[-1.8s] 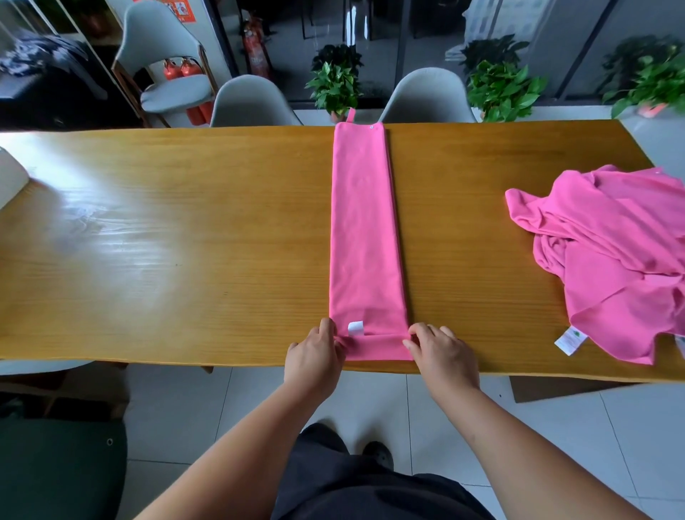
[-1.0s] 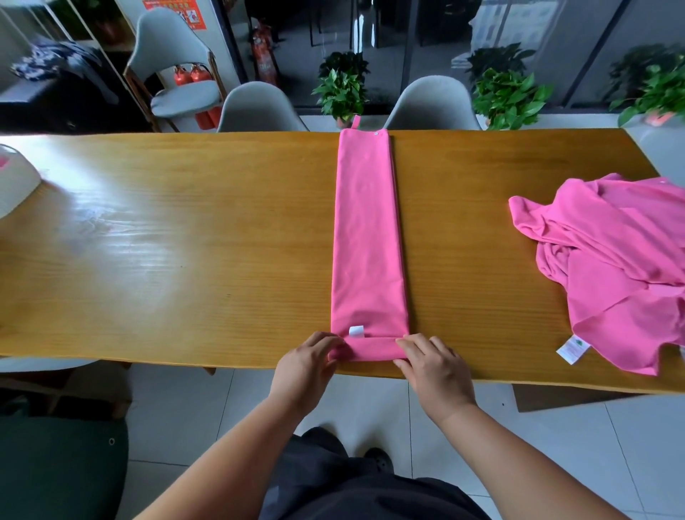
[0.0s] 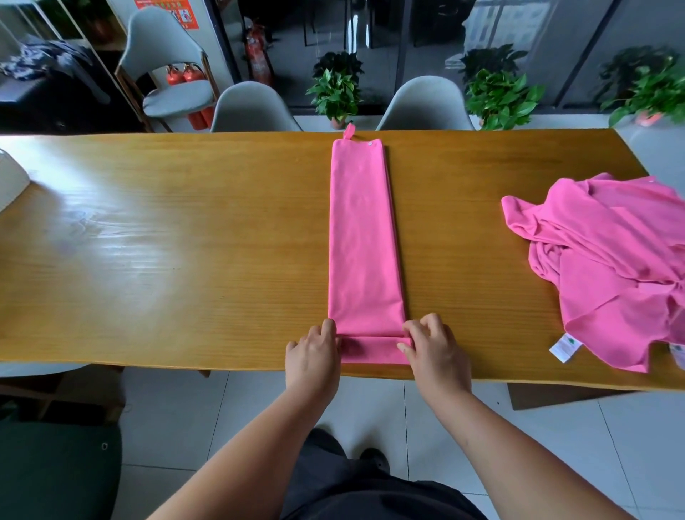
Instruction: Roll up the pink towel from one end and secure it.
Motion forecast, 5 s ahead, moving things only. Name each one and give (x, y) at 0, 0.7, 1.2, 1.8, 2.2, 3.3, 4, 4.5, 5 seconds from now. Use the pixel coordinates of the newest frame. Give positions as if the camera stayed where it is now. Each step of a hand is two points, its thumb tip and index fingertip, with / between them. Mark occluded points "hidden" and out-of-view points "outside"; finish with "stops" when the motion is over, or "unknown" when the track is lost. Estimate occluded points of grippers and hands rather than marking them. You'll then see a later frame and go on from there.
pink towel with loop: (364, 252) (366, 248) (367, 256) (366, 253) (366, 254) (367, 257) (369, 270) (369, 267) (370, 273)
left hand: (332, 337)/(329, 339) (334, 351)/(336, 335) (335, 335)/(331, 341) (341, 357)/(343, 331) (339, 338)/(334, 331) (336, 346)/(335, 321) (337, 328)/(327, 325) (345, 353)/(341, 319) (345, 332)/(336, 322)
right hand: (402, 344)/(410, 336) (403, 348)/(405, 332) (402, 334)/(408, 334) (403, 359)/(401, 331) (405, 336)/(407, 324) (400, 344)/(406, 322) (402, 331)/(406, 327) (397, 351)/(402, 323) (403, 332)/(406, 318)

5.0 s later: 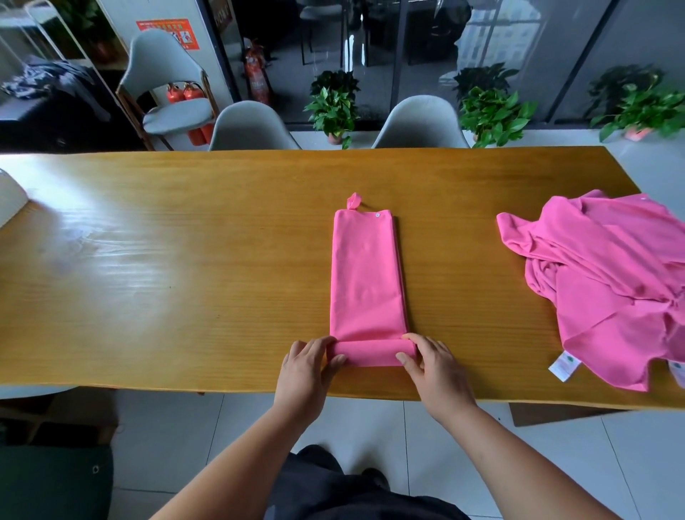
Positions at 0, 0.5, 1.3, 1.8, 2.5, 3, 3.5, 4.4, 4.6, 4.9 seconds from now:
pink towel with loop: (367, 292) (370, 303) (370, 304) (375, 312) (374, 308) (374, 330) (380, 333) (380, 346) (382, 350) (379, 345)
left hand: (343, 353)/(333, 342) (341, 347)/(341, 345) (353, 361)/(338, 336) (347, 345)/(342, 337) (350, 353)/(345, 314) (343, 350)/(337, 344) (353, 372)/(344, 339) (355, 366)/(340, 333) (352, 358)/(343, 336) (353, 345)/(343, 328)
right hand: (401, 352)/(404, 338) (400, 351)/(401, 347) (393, 361)/(402, 337) (395, 345)/(408, 344) (392, 359)/(399, 325) (397, 353)/(407, 344) (398, 344)/(413, 339) (404, 356)/(409, 339) (404, 350)/(412, 349) (390, 367)/(397, 342)

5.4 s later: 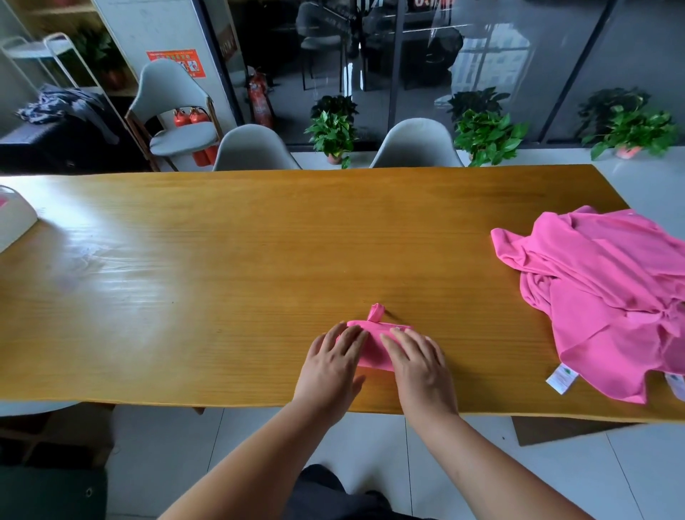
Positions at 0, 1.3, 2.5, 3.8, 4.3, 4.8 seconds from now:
pink towel with loop: (377, 345) (311, 307) (179, 287) (169, 292) (192, 289) (218, 289)
left hand: (363, 379)/(361, 332) (326, 311)/(309, 307) (170, 268)/(212, 282) (182, 276)/(188, 265) (200, 284)/(207, 270) (218, 314)/(215, 284)
right hand: (401, 361)/(387, 334) (310, 340)/(331, 318) (219, 278)/(238, 289) (181, 264)/(182, 266) (198, 272)/(203, 284) (200, 264)/(198, 278)

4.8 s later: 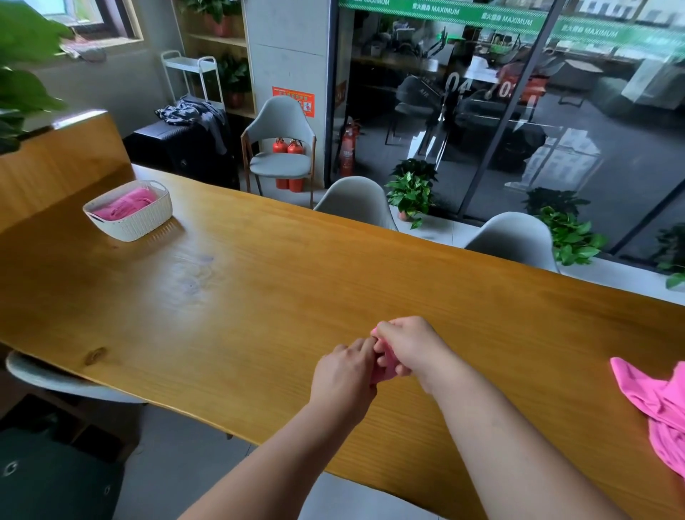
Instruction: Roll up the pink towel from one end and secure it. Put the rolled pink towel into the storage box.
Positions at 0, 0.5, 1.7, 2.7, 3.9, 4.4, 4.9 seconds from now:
pink towel with loop: (383, 360) (352, 338) (273, 310) (126, 243) (123, 197) (129, 196) (135, 194)
rolled pink towel: (125, 204) (125, 204) (125, 204) (125, 204) (119, 193) (137, 213) (132, 212)
left hand: (369, 382)/(374, 351) (361, 363)/(340, 335) (253, 295)/(271, 309) (105, 221)/(118, 238) (104, 190)/(110, 188) (117, 212)/(118, 213) (124, 202)/(114, 203)
right hand: (380, 334)/(376, 347) (347, 337)/(358, 353) (282, 277)/(273, 302) (128, 239)/(131, 238) (107, 187)/(143, 194) (117, 189)/(149, 192) (124, 189)/(157, 189)

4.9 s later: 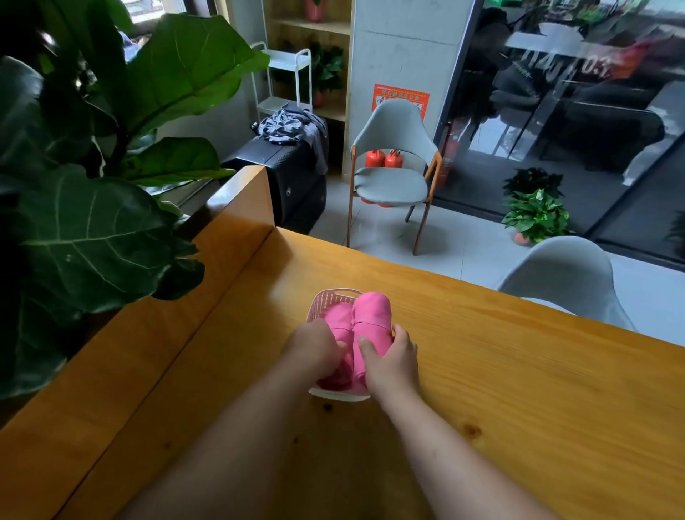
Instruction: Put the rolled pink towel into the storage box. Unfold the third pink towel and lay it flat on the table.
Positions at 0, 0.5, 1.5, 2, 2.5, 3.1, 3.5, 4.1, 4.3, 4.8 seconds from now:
pink towel with loop: (371, 338) (357, 343) (356, 352) (361, 352) (361, 352) (361, 352) (361, 352) hidden hidden hidden
rolled pink towel: (337, 341) (326, 347) (324, 353) (327, 349) (327, 349) (327, 349) (327, 349) hidden hidden hidden
left hand: (343, 341)/(323, 338) (339, 363)/(318, 344) (351, 384)/(329, 325) (351, 382)/(339, 329) (384, 410)/(375, 350) outside/(665, 504) outside outside outside outside
right hand: (364, 337)/(397, 322) (344, 357)/(373, 322) (349, 377)/(349, 321) (362, 383)/(357, 336) (393, 411)/(394, 363) outside outside outside outside outside

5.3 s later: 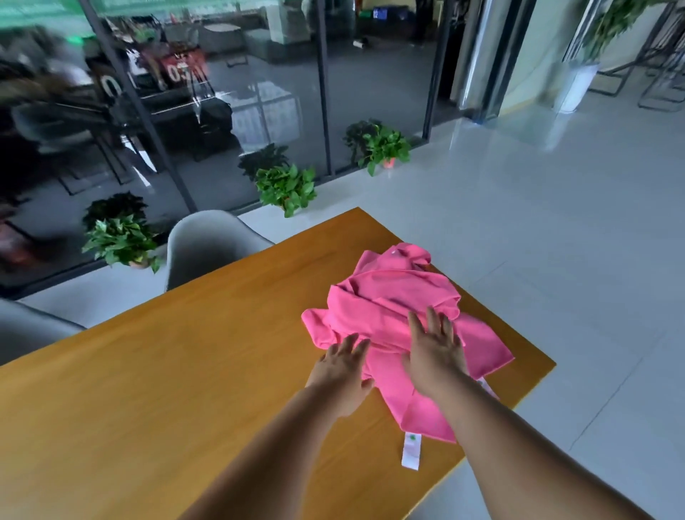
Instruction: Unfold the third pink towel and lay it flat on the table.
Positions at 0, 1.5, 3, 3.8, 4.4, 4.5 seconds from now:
pink towel with white tag: (394, 327) (354, 329) (357, 328) (222, 371) outside outside
left hand: (375, 379)/(368, 332) (131, 351)/(157, 357) (325, 371)/(284, 350) (71, 385)/(81, 365) outside unknown
right hand: (408, 350)/(416, 306) (283, 368)/(284, 351) (346, 252)/(353, 254) (205, 320)/(211, 310) outside outside

